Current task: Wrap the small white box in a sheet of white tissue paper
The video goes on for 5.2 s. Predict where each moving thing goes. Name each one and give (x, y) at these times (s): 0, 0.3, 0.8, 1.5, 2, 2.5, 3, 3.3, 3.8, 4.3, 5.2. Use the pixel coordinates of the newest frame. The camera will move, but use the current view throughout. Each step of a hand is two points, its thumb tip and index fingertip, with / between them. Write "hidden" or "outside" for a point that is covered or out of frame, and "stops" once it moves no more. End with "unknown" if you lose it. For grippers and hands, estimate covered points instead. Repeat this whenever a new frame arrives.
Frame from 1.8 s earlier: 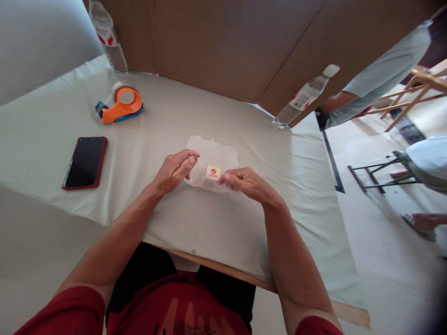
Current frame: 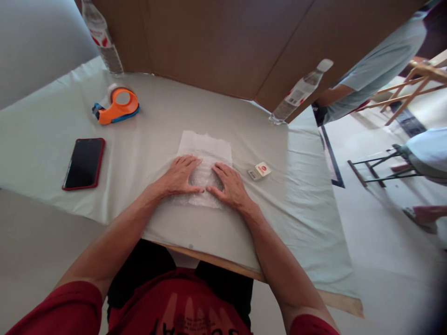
small white box with red logo: (261, 170) (261, 170) (260, 171) (208, 176) (205, 173) (205, 172) (205, 172) (205, 172) (206, 171) (206, 171) (206, 167)
sheet of white tissue paper: (203, 168) (203, 168) (203, 168) (203, 168) (203, 168) (203, 168) (203, 168) (203, 168) (203, 162) (205, 161) (205, 158)
left hand: (202, 189)/(202, 161) (200, 186)/(201, 169) (200, 186)/(200, 167) (199, 191)/(201, 160) (199, 191)/(202, 160) (199, 187)/(201, 161) (194, 177)/(197, 175) (201, 204)/(198, 192) (194, 189)/(194, 192) (197, 182)/(198, 184) (198, 175)/(198, 176)
right hand: (207, 187)/(211, 168) (207, 187)/(210, 168) (250, 172)/(261, 159) (207, 185)/(208, 165) (205, 181)/(205, 162) (204, 182)/(207, 160) (210, 179)/(213, 161) (214, 180)/(212, 164) (215, 179)/(212, 165) (233, 168)/(224, 165) (217, 174)/(211, 159)

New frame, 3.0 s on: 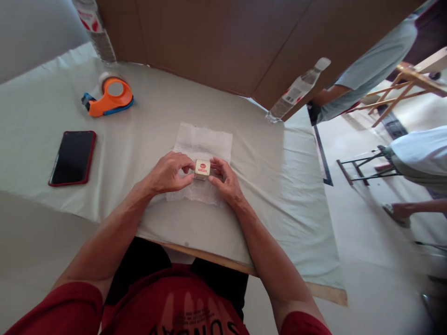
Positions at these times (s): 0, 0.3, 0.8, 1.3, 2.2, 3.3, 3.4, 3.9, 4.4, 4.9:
sheet of white tissue paper: (201, 162) (201, 162) (201, 159) (203, 158) (203, 154) (210, 160) stops
left hand: (191, 174)/(194, 172) (198, 201)/(194, 189) (190, 185)/(190, 189) (194, 179)/(195, 181) (195, 172)/(195, 172) (203, 170)/(196, 170) (203, 171)/(196, 171) (198, 168)/(192, 166) (181, 168)/(176, 161) (185, 167)/(173, 168)
right hand: (207, 176)/(210, 157) (211, 177)/(209, 160) (212, 175)/(209, 161) (231, 165)/(222, 161) (214, 171)/(209, 155) (212, 168)/(213, 169) (216, 166)/(214, 166) (201, 177)/(198, 176) stops

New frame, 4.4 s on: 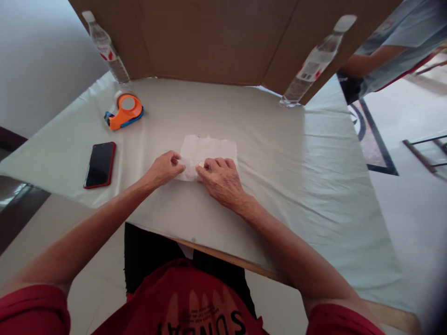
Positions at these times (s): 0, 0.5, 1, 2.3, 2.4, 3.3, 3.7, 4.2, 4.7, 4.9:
sheet of white tissue paper: (208, 157) (207, 157) (209, 157) (217, 157) (217, 159) (215, 160) (215, 158) (214, 158) (205, 154) (206, 157)
left hand: (185, 167)/(181, 161) (188, 166)/(177, 168) (190, 168)/(184, 166) (203, 170)/(207, 169) (204, 170)/(207, 168) (204, 172)/(211, 167) (205, 172)/(211, 168) (206, 172)/(211, 170) (204, 174)/(209, 159) (201, 171)/(205, 159)
right hand: (203, 173)/(199, 173) (203, 173)/(199, 173) (202, 173)/(199, 173) (217, 169)/(211, 171) (230, 165)/(225, 165) (223, 171)/(235, 160) (220, 169)/(236, 154) (216, 162)/(226, 151) (209, 170)/(214, 153) (205, 175)/(211, 153)

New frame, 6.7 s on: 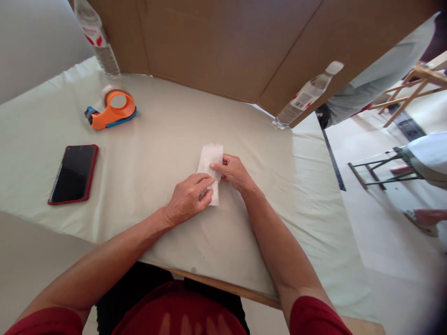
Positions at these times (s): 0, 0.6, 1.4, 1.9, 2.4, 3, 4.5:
sheet of white tissue paper: (210, 173) (211, 173) (211, 175) (210, 189) (209, 195) stops
left hand: (208, 188)/(216, 181) (207, 188)/(214, 182) (205, 185)/(203, 179) (208, 186)/(207, 174) (205, 196)/(203, 186) (202, 196)/(202, 183) (208, 206)/(213, 193)
right hand: (209, 164)/(213, 164) (208, 163)/(208, 162) (209, 168)/(210, 167) (208, 191)/(207, 190) (210, 198)/(206, 195) (206, 207)/(205, 186) (209, 202)/(208, 190)

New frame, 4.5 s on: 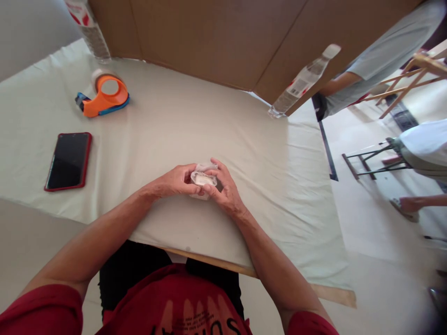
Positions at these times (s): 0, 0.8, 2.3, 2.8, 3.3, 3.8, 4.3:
left hand: (202, 191)/(207, 178) (203, 189)/(208, 177) (204, 185)/(208, 174) (203, 179)/(203, 176) (202, 177)/(201, 176) (197, 178)/(201, 175) (195, 178)/(200, 176)
right hand: (203, 186)/(203, 176) (208, 185)/(213, 160) (207, 169)/(207, 174) (205, 169)/(206, 175) (203, 171)/(203, 175) (203, 175)/(200, 176) (200, 179)/(197, 176)

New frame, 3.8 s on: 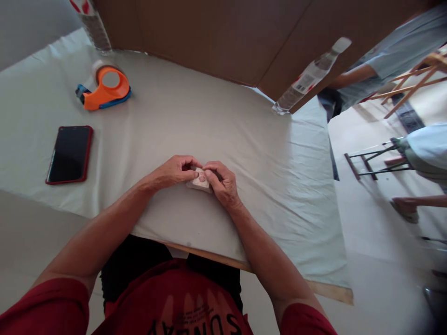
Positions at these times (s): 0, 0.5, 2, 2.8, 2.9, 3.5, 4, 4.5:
left hand: (200, 174)/(203, 171) (198, 174)/(202, 172) (198, 173)/(202, 171) (199, 172)/(201, 171) (199, 173)/(200, 171) (193, 164)/(193, 160) (194, 166)/(194, 163) (190, 162)/(191, 162)
right hand: (206, 171)/(202, 172) (202, 175)/(199, 172) (198, 186)/(201, 167) (197, 184)/(199, 172) (197, 186)/(200, 170) (208, 181)/(209, 162) (207, 177)/(208, 165) (206, 174)/(207, 166)

